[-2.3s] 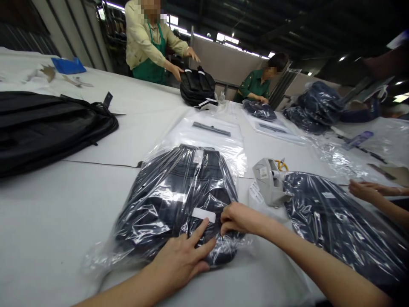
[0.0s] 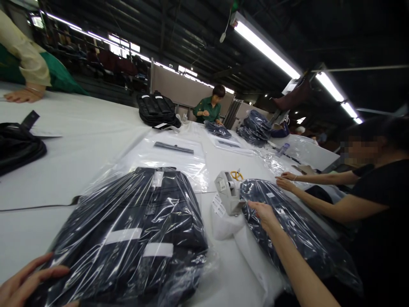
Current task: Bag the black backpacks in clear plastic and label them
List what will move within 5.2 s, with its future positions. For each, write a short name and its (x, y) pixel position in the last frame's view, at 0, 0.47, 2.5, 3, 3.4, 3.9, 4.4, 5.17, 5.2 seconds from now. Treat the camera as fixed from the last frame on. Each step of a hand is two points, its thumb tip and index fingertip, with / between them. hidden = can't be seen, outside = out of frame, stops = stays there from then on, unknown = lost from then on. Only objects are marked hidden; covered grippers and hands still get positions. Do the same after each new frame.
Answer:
black backpack in clear plastic: hidden (153, 245) (142, 245) (67, 259) outside (131, 299) (150, 264) stops
strip of barcode labels: (219, 210) (219, 210) (219, 210) (219, 210) (219, 210) (219, 210) (232, 245) (257, 245) (257, 245)

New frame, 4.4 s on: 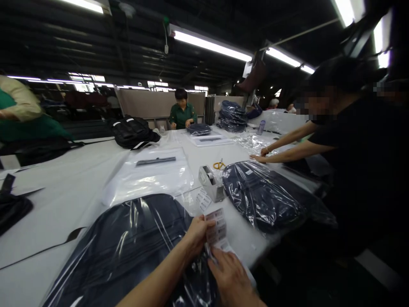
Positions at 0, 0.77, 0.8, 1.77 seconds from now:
strip of barcode labels: (216, 227) (229, 219) (228, 219) (189, 207)
left hand: (218, 222)/(217, 219) (230, 242)/(220, 217) (231, 246)/(223, 222) (201, 247)/(201, 223)
right hand: (222, 261)/(212, 252) (240, 227)/(244, 224) (240, 227)/(243, 224) unknown

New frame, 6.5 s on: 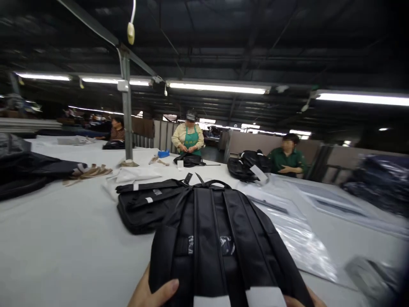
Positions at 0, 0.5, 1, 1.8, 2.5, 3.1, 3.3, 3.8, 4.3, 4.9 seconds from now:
black backpack with hang tags: (220, 256) outside outside (295, 284) (295, 284) (295, 284) (295, 284) (295, 291) (287, 285) (294, 277)
left hand: (175, 275)/(169, 245) outside (276, 275)/(275, 272) (261, 214)/(265, 232) (288, 265)/(283, 252) (293, 282)/(291, 279) outside/(290, 302) (281, 270)/(281, 277) (254, 245)/(255, 247) (263, 251)/(267, 249)

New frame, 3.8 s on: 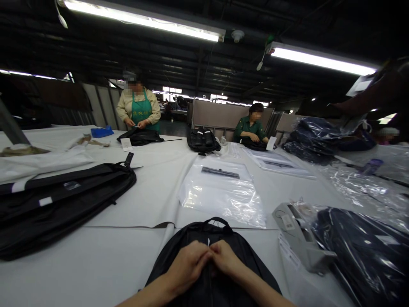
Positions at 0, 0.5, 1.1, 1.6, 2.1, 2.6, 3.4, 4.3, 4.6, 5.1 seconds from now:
black backpack with hang tags: (211, 277) (212, 262) (212, 262) (212, 266) (214, 272) (218, 282) (218, 287) (216, 288) (215, 298) (218, 302)
left hand: (209, 248)/(210, 254) (193, 223)/(195, 224) (197, 230)/(204, 224) (208, 253)/(208, 246) (218, 254)/(211, 239) (217, 271)/(206, 263) (217, 248)/(208, 246) (201, 228)/(199, 232) (201, 229)/(197, 234) (220, 299)/(216, 256)
right hand: (209, 256)/(210, 263) (234, 227)/(231, 233) (245, 242)/(230, 236) (240, 238)/(228, 230) (225, 252)/(227, 244) (227, 261)/(229, 263) (221, 246)/(224, 249) (246, 228)/(241, 230) outside/(233, 271) (223, 271)/(223, 250)

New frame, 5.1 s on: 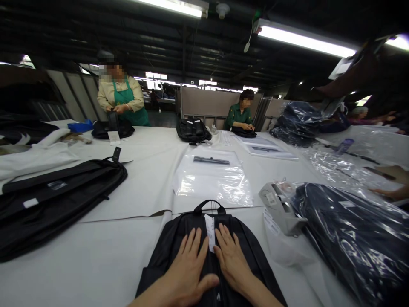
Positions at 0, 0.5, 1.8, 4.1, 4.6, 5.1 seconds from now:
black backpack with hang tags: (210, 269) outside (210, 240) hidden hidden (209, 237)
clear plastic bag: (212, 179) (212, 179) (212, 179) (222, 172) (222, 173) (210, 182)
left hand: (212, 266)/(208, 235) (218, 279)/(210, 242) (211, 241)/(209, 217) unknown
right hand: (215, 246)/(214, 229) (229, 302)/(230, 268) (236, 236)/(232, 222) (237, 180)/(236, 181) (251, 169)/(251, 173) (251, 174)/(251, 183)

